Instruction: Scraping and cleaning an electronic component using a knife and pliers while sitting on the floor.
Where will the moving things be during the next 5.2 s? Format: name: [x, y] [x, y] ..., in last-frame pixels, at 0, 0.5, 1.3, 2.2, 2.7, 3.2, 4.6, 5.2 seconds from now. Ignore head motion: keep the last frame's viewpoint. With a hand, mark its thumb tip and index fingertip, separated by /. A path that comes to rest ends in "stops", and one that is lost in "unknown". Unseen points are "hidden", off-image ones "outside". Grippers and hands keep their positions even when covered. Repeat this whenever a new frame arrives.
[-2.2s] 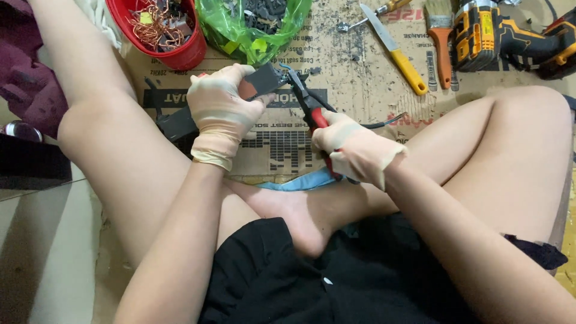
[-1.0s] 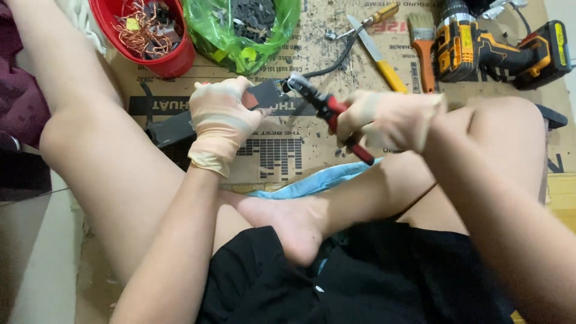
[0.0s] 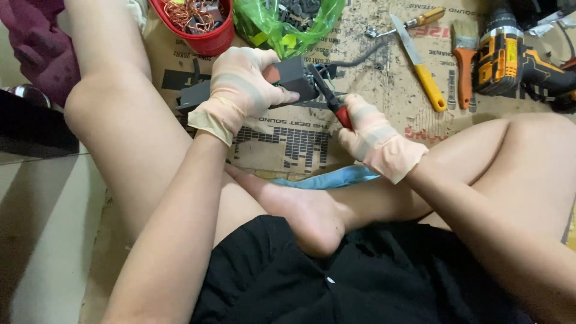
dark gray rectangular electronic module: [248, 87] [251, 89] [263, 104] [254, 88] [263, 89] [259, 93] [259, 93] [267, 84]
red and black pliers: [339, 110] [327, 112] [335, 122] [343, 124] [341, 136] [344, 123] [361, 129] [457, 61]
long black cable: [358, 60] [367, 75] [428, 90] [411, 82] [414, 98] outside hidden hidden
left hand: [290, 97]/[269, 80] [325, 61]/[298, 35] [367, 94]/[364, 99] [368, 84]/[356, 82] [367, 103]/[356, 99] [402, 12]/[398, 31] [480, 5]/[459, 23] [286, 115]/[274, 60]
right hand: [349, 131]/[344, 112] [335, 135]/[335, 120] [335, 146]/[336, 128] [344, 145]/[334, 131] [339, 142]/[334, 137] [341, 144]/[334, 134] [341, 145]/[337, 140] [417, 88]/[422, 89]

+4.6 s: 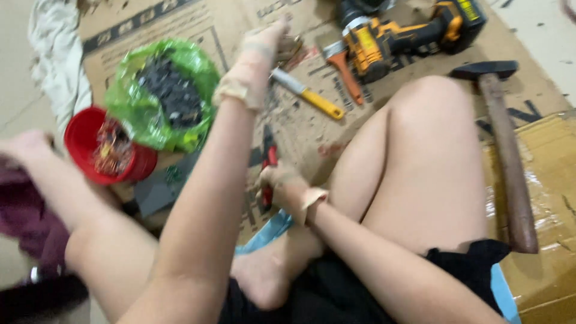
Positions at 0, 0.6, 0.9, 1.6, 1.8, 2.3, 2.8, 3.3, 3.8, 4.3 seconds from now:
dark gray rectangular electronic module: [180, 178] [181, 165] [180, 166] [114, 141] [134, 148] [195, 168] [209, 170] [210, 169] [219, 166] [226, 167]
red and black pliers: [269, 162] [302, 66] [301, 89] [235, 119] stops
short black cable with rubber collar: hidden hidden hidden [215, 156] [231, 152] [253, 140] [256, 133] [268, 136] [271, 130] [246, 132]
left hand: [277, 22]/[289, 34] [208, 181]/[175, 145] [206, 178]/[175, 149] [86, 149]/[116, 128] [99, 153]/[135, 131] [138, 176]/[172, 172] [147, 176]/[195, 172] [244, 164]/[235, 151] [257, 178]/[226, 138] [267, 156]/[225, 130]
right hand: [263, 182]/[261, 178] [294, 103]/[306, 97] [289, 103]/[306, 92] [231, 130]/[230, 150] [232, 123]/[218, 142] [243, 126]/[250, 144] [245, 118]/[254, 131] [262, 127]/[269, 138] [255, 108]/[262, 115] [233, 114]/[232, 117]

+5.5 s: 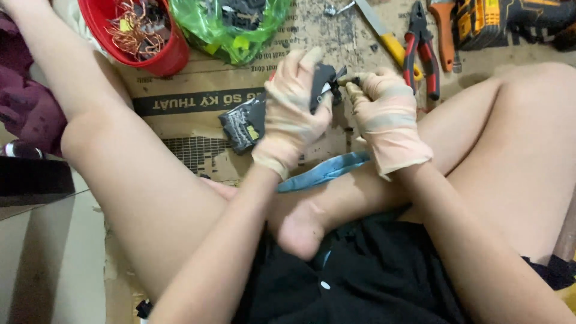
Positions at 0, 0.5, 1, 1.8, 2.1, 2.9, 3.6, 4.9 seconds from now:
dark gray rectangular electronic module: [279, 106] [287, 121] stops
yellow-handled knife: [385, 34] [385, 34] [385, 34] [377, 42] [395, 41] [362, 71] [372, 67] [342, 95]
short black cable with rubber collar: [351, 82] [352, 100] [354, 100] [344, 129] [347, 127] [344, 132] [345, 130] [327, 134]
left hand: [329, 99]/[323, 59] [362, 87]/[351, 95] [365, 106]/[358, 106] [356, 133]/[337, 139] [359, 146]/[349, 108] [341, 134]/[349, 149] [356, 113]/[358, 133] [351, 132]/[344, 152]
right hand: [352, 91]/[352, 83] [365, 140]/[355, 122] [382, 68]/[382, 63] [376, 30]/[381, 26] [396, 45]/[389, 48] [359, 74]/[358, 80] [370, 65]/[367, 78] [349, 87]/[350, 99]

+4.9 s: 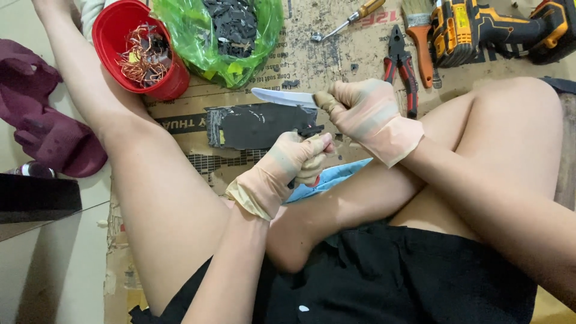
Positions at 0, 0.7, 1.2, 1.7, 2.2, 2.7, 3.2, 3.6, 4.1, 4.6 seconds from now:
yellow-handled knife: [317, 101] [319, 107] [321, 110] [318, 99] [312, 99] [309, 108] [308, 112] [307, 115] [310, 114] [318, 113]
short black cable with rubber collar: [308, 138] [307, 139] [303, 136] [301, 120] [300, 117] [298, 131] [298, 131] [296, 132] [300, 132] [309, 139]
left hand: [329, 135]/[324, 154] [326, 135]/[319, 156] [322, 133]/[319, 153] [318, 112]/[318, 138] [288, 107]/[323, 132] [309, 126]/[319, 155] [304, 127]/[313, 156] [304, 127]/[310, 155] [310, 126]/[316, 153] [325, 138]/[325, 161]
right hand: [326, 95]/[328, 106] [327, 99]/[338, 115] [321, 104]/[337, 124] [323, 100]/[334, 121] [318, 103]/[326, 115] [308, 110]/[333, 125] [312, 118]/[326, 133] [315, 120]/[324, 135] [330, 119]/[336, 136] [306, 126]/[330, 131]

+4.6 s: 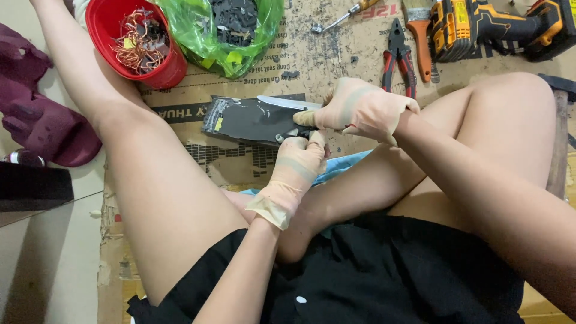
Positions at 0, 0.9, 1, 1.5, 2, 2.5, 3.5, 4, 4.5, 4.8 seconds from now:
yellow-handled knife: [319, 107] [313, 89] [310, 88] [309, 104] [310, 107] [310, 109] stops
short black cable with rubber collar: [307, 134] [289, 113] [287, 113] [292, 124] [298, 128] [296, 131] [294, 130] [298, 125] [296, 125] [291, 126]
left hand: [323, 133]/[323, 156] [301, 102]/[310, 131] [302, 100]/[309, 129] [308, 113]/[311, 141] [313, 123]/[315, 151] [312, 129]/[314, 156] [310, 124]/[312, 149] [312, 126]/[315, 151] [311, 126]/[316, 151] [310, 121]/[314, 147]
right hand: [306, 120]/[330, 126] [315, 87]/[327, 109] [316, 86]/[325, 108] [311, 102]/[320, 115] [319, 104]/[339, 113] [321, 108]/[342, 107] [314, 124]/[327, 132] [316, 113]/[336, 120] [318, 122]/[322, 136] [316, 112]/[322, 132]

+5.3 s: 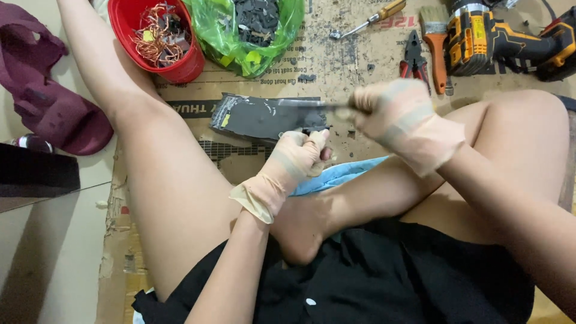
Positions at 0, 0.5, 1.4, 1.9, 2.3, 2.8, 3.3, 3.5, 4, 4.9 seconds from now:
yellow-handled knife: [337, 107] [333, 93] [311, 93] [303, 90] [297, 89] [310, 108] [310, 109] [308, 104] [305, 101] [312, 106]
short black cable with rubber collar: [311, 131] [295, 105] [288, 110] [283, 107] [280, 110] [285, 124] [286, 126] [287, 121] [279, 123] [294, 127]
left hand: [322, 126]/[323, 154] [305, 99]/[312, 133] [294, 99]/[294, 136] [292, 99]/[294, 136] [289, 100]/[292, 134] [291, 111]/[287, 147] [291, 111]/[287, 149] [292, 102]/[296, 139] [280, 101]/[280, 140] [304, 116]/[303, 150]
right hand: [345, 100]/[352, 113] [332, 83]/[335, 108] [313, 87]/[318, 117] [304, 85]/[307, 114] [294, 88]/[296, 112] [304, 108]/[320, 134] [306, 114]/[328, 132] [299, 105]/[311, 130] [300, 105]/[315, 123] [312, 111]/[327, 138]

